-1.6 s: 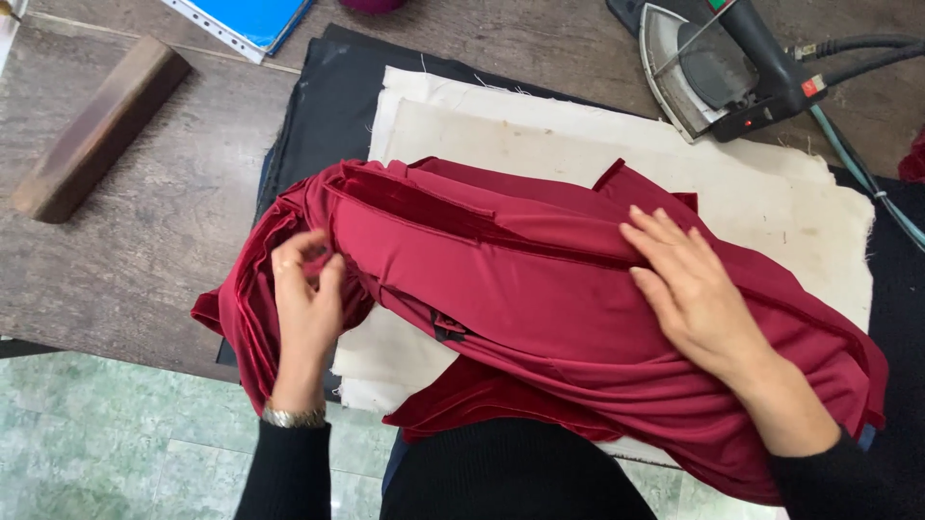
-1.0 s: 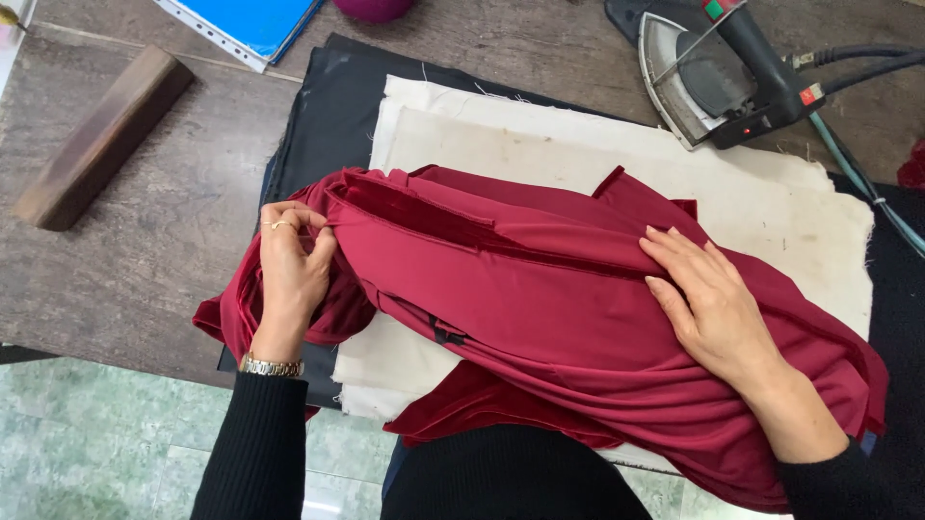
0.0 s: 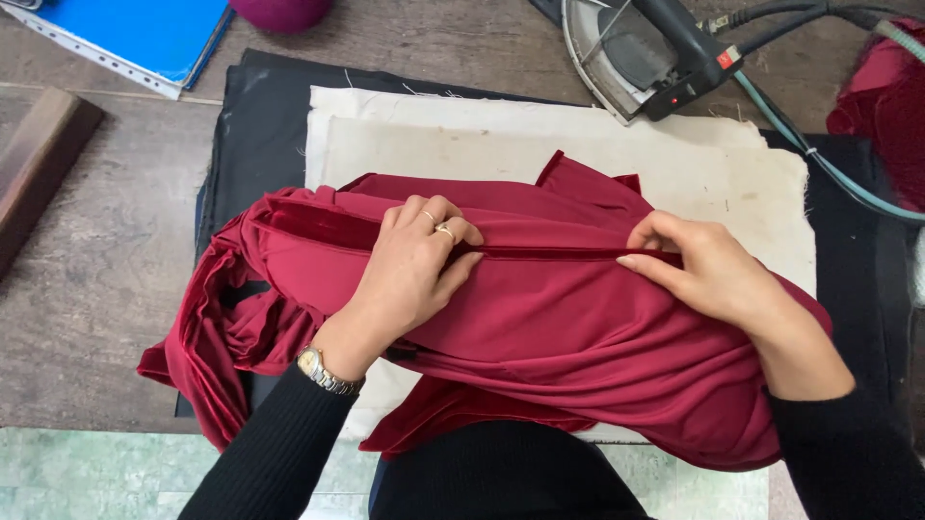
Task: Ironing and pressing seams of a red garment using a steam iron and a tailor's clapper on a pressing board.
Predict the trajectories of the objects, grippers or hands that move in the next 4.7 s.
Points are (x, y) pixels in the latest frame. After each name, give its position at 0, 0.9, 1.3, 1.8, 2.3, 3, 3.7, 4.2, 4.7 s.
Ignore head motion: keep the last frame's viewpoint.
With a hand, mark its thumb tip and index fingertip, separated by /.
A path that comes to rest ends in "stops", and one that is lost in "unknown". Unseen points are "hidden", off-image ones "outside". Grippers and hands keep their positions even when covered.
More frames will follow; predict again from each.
red velvet garment: (499, 296) (497, 297) (492, 292) (504, 293) (483, 292) (484, 296) (502, 299) (485, 292) (467, 281)
left hand: (477, 253)/(475, 241) (467, 192)/(443, 198) (474, 198)/(456, 210) (488, 214)/(492, 192) (606, 423)/(631, 345) (625, 420)/(647, 348) (494, 329)/(477, 251) (393, 285)/(353, 206) (369, 269)/(284, 192)
right hand: (627, 261)/(632, 258) (688, 234)/(679, 240) (644, 241)/(639, 249) (622, 261)/(610, 213) (732, 291)/(731, 271) (728, 276)/(738, 270) (560, 310)/(554, 242) (610, 259)/(603, 195) (661, 30)/(677, 12)

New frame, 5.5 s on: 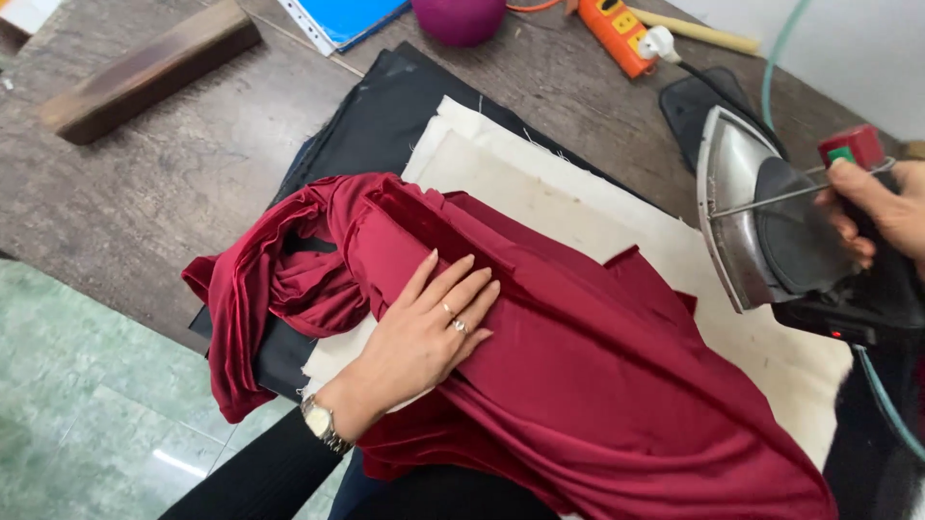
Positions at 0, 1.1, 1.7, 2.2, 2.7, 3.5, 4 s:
red velvet garment: (513, 347) (487, 383) (494, 356) (494, 360) (496, 361) (488, 361) (495, 351)
steam iron: (798, 224) (456, 297) (774, 415) (604, 389) (750, 436) (699, 387) (799, 267)
left hand: (491, 331)/(500, 285) (296, 231)/(310, 201) (375, 231)/(364, 219) (361, 213)/(354, 225) (362, 214)/(355, 224) (393, 260)/(428, 217) (386, 263)/(424, 204)
right hand: (832, 158)/(822, 204) (403, 271)/(488, 265) (805, 393)/(806, 362) (595, 375)/(643, 367) (759, 444)/(770, 398) (708, 372)/(716, 359) (802, 195)/(835, 250)

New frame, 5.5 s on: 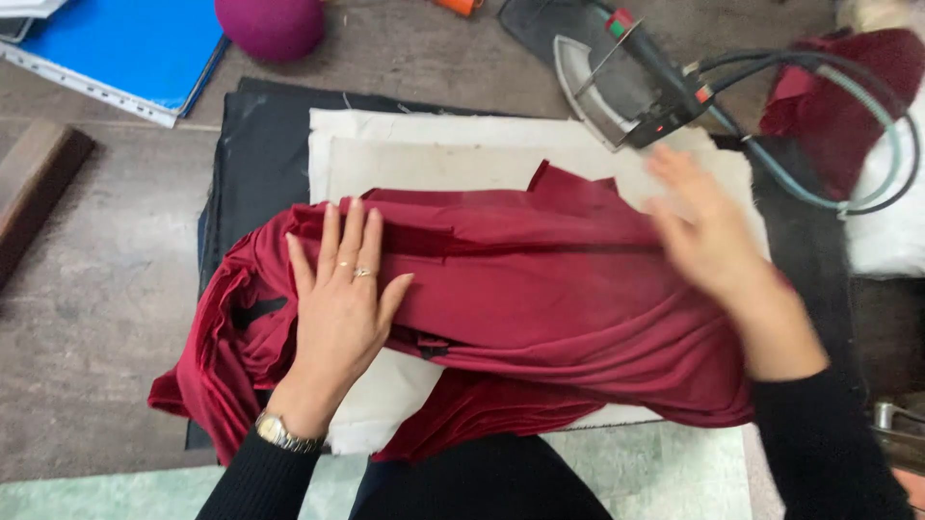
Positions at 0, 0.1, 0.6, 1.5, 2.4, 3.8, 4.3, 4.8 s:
red velvet garment: (477, 303) (476, 302) (485, 289) (456, 310) (457, 286) (505, 297) (518, 327) (474, 293)
steam iron: (624, 87) (624, 87) (623, 84) (585, 184) (668, 88) (601, 71) stops
left hand: (409, 277)/(374, 211) (426, 276)/(392, 210) (399, 283)/(359, 219) (319, 254)/(318, 214) (332, 252)/(305, 200) (361, 238)/(346, 190) (559, 234)/(564, 212) (745, 295)/(742, 294)
right hand: (653, 206)/(648, 166) (693, 166)/(690, 135) (651, 52)/(675, 54) (570, 123)/(590, 133) (649, 24)/(705, 58) (719, 269)/(707, 247) (754, 437)/(751, 430) (746, 432)/(736, 430)

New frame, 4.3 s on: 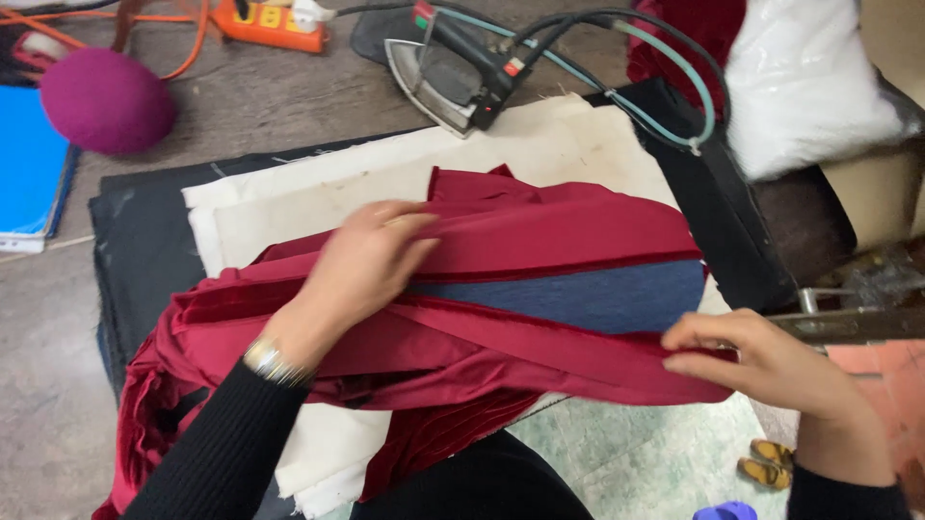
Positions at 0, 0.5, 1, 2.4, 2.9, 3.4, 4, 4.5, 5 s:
red velvet garment: (426, 339) (394, 316) (419, 336) (397, 309) (397, 308) (395, 312) (393, 308) stops
left hand: (433, 240)/(435, 217) (644, 235)/(644, 235) (458, 163)/(450, 130) (631, 270)/(607, 274) (579, 300)/(607, 264) (308, 278)/(279, 243) (289, 249)/(278, 258) (272, 252)/(268, 268) (273, 253)/(267, 254)
right hand: (669, 368)/(668, 362) (671, 363)/(664, 364) (694, 327)/(686, 326) (605, 257)/(585, 210) (524, 201)/(511, 186) (571, 187)/(568, 165) (471, 258)/(441, 224) (454, 298)/(418, 271) (472, 310)/(443, 284)

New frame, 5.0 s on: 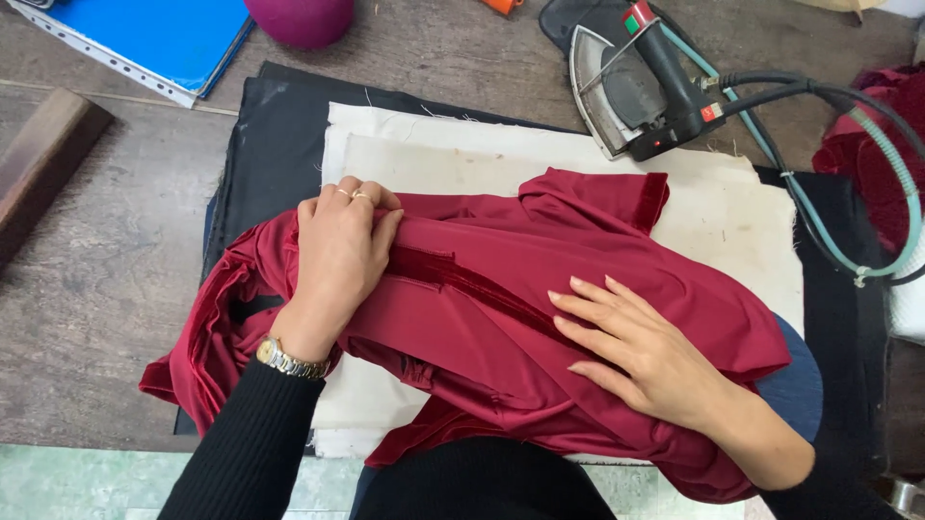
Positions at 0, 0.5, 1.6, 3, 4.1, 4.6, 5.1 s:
red velvet garment: (484, 321) (478, 320) (468, 308) (465, 338) (448, 303) (495, 320) (491, 336)
steam iron: (637, 91) (637, 91) (634, 87) (578, 267) (633, 72) (636, 81) (636, 81)
left hand: (398, 216)/(391, 214) (428, 225)/(433, 207) (592, 370)/(593, 300) (343, 244)/(359, 224) (345, 240)/(360, 214) (367, 205)/(371, 210) (385, 204)/(362, 223)
right hand: (572, 368)/(554, 327) (522, 340)/(496, 276) (642, 34)/(644, 58) (590, 279)/(607, 251) (639, 27)/(663, 52) (798, 302)/(783, 305) (791, 278)/(794, 255)

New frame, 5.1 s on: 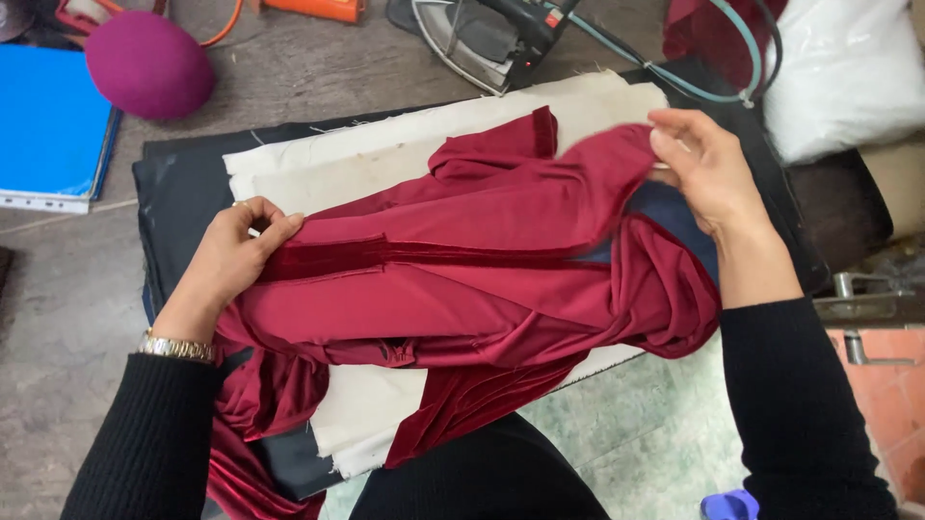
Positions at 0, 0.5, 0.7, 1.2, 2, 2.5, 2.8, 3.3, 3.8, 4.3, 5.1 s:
red velvet garment: (441, 289) (440, 288) (441, 289) (466, 289) (472, 299) (454, 310) (420, 296) (453, 291) (458, 301) stops
left hand: (299, 214)/(285, 239) (292, 214)/(281, 236) (290, 214)/(279, 234) (264, 214)/(252, 230) (212, 274)/(223, 304) (82, 273)/(123, 317) outside (270, 330)/(270, 311) (257, 366)/(261, 356) (215, 299)/(214, 279) (183, 289)/(183, 290)
right hand: (653, 137)/(650, 119) (701, 324)/(716, 316) (686, 332)/(684, 313) (802, 225)/(803, 214) (796, 255)/(781, 241) (780, 258)/(762, 253) unknown

